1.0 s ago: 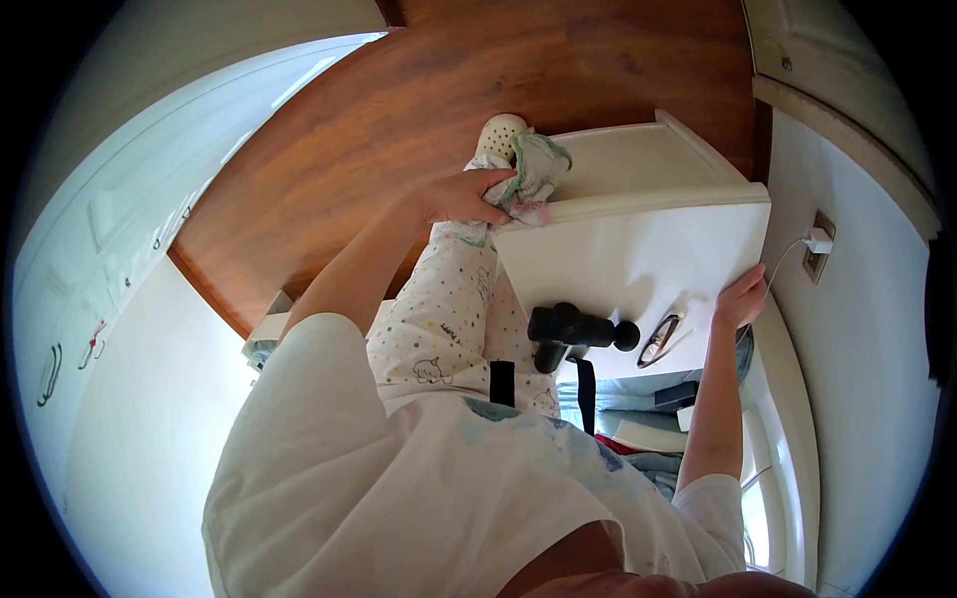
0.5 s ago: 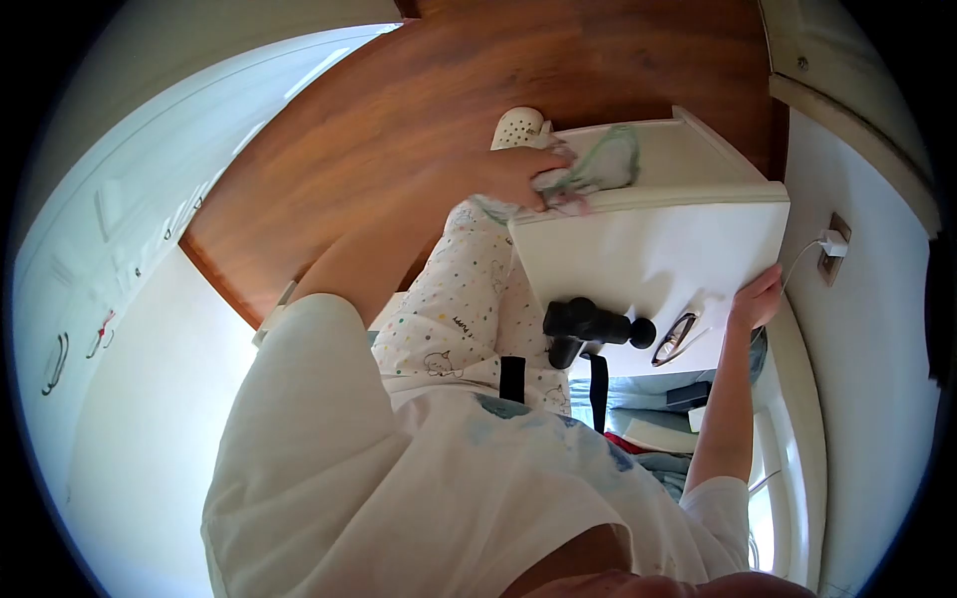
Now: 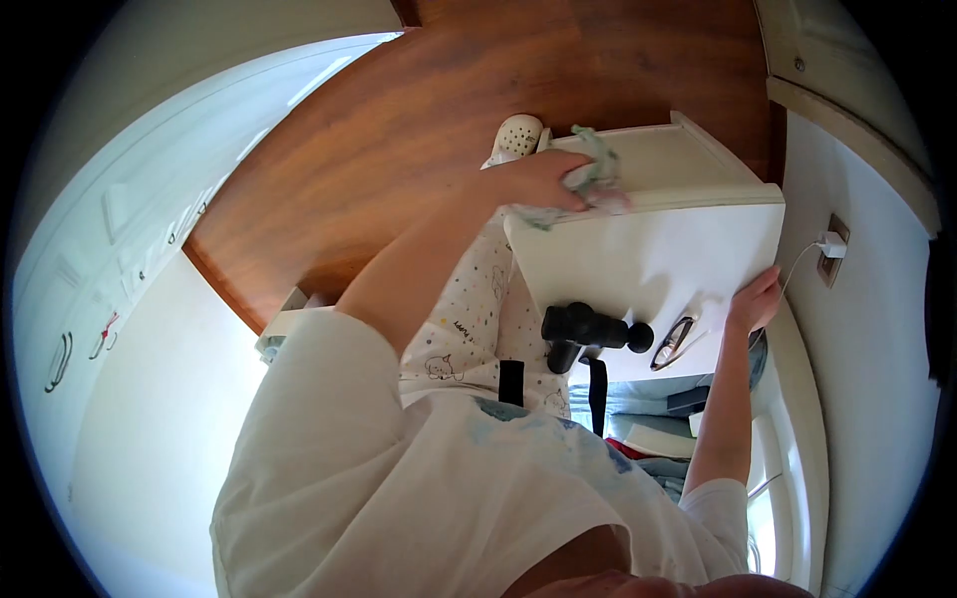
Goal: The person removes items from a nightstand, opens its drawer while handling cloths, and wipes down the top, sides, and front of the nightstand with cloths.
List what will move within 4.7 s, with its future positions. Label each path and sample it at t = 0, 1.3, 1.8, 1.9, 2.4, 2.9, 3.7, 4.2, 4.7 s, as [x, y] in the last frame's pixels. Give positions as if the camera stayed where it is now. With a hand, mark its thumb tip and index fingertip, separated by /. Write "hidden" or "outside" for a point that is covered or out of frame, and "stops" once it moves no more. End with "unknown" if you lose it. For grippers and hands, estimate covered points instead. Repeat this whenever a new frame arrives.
white cloth bundle with green and pink trim: [586, 179] [779, 175] [675, 166] [623, 168] [576, 164] [759, 264] [743, 266] [764, 226] [696, 235]
left hand: [582, 210]/[595, 172] [781, 197]/[778, 171] [659, 197]/[654, 171] [610, 205]/[600, 181] [562, 202]/[573, 186] [712, 259]/[735, 226] [661, 213]/[682, 183] [666, 213]/[679, 187] [521, 125]/[517, 107]
right hand: [775, 267]/[766, 268] [771, 268]/[760, 270] [772, 268]/[761, 273] [773, 268]/[761, 271] [771, 268]/[760, 272] [758, 277]/[764, 270] [705, 258]/[751, 253] [751, 219]/[788, 205] [633, 208]/[704, 205]

